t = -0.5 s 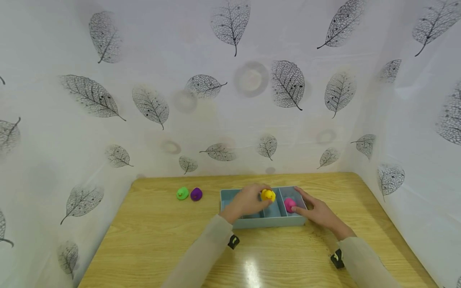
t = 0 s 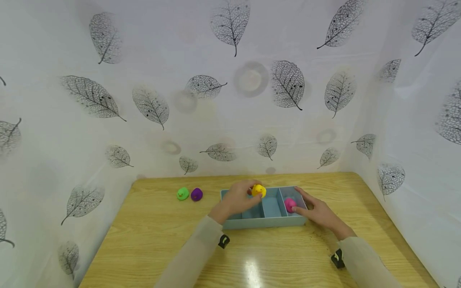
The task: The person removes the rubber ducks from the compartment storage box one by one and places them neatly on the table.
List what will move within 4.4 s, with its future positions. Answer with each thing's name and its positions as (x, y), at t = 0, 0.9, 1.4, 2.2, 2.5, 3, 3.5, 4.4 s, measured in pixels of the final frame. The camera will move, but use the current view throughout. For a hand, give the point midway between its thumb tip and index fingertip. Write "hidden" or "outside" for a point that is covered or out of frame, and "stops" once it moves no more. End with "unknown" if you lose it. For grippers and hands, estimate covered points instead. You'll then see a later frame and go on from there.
yellow rubber duck: (259, 191) (240, 185) (221, 183) (197, 182) (191, 183) (182, 183) (175, 184) (170, 189)
left hand: (263, 192) (242, 185) (223, 182) (197, 183) (190, 184) (181, 183) (174, 185) (168, 188)

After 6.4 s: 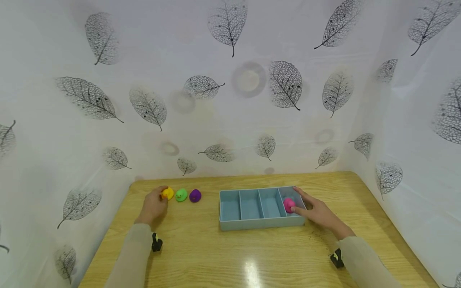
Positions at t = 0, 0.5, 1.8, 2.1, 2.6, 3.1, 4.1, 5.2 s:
left hand: (165, 193) (165, 186) (228, 181) (249, 185) (271, 190) (282, 193) (290, 200) (292, 206)

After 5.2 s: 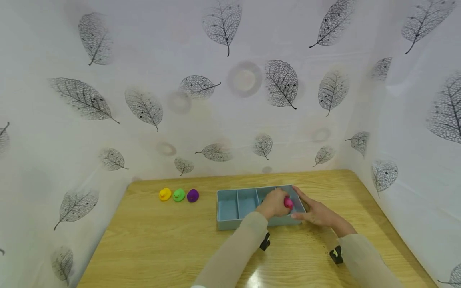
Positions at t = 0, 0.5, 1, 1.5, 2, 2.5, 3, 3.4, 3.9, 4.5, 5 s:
pink rubber duck: (287, 202) (287, 202) (288, 203) (288, 203) (289, 201) (289, 198) (286, 194) (277, 191) (258, 188) (236, 184) (218, 185)
left hand: (289, 205) (289, 205) (289, 206) (289, 207) (290, 206) (293, 201) (289, 197) (280, 193) (261, 191) (240, 184) (221, 185)

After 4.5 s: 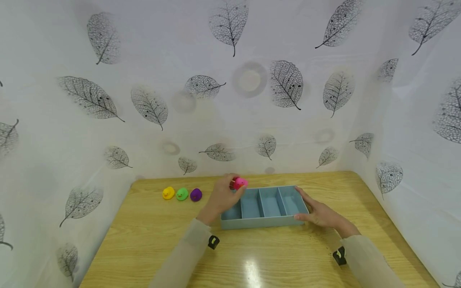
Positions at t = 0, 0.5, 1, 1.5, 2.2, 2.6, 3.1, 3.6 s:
pink rubber duck: (240, 184) (222, 185) (199, 186) (178, 186) (154, 187) (150, 189) (152, 190) (153, 192)
left hand: (243, 184) (224, 185) (202, 185) (179, 185) (156, 185) (151, 187) (152, 187) (153, 190)

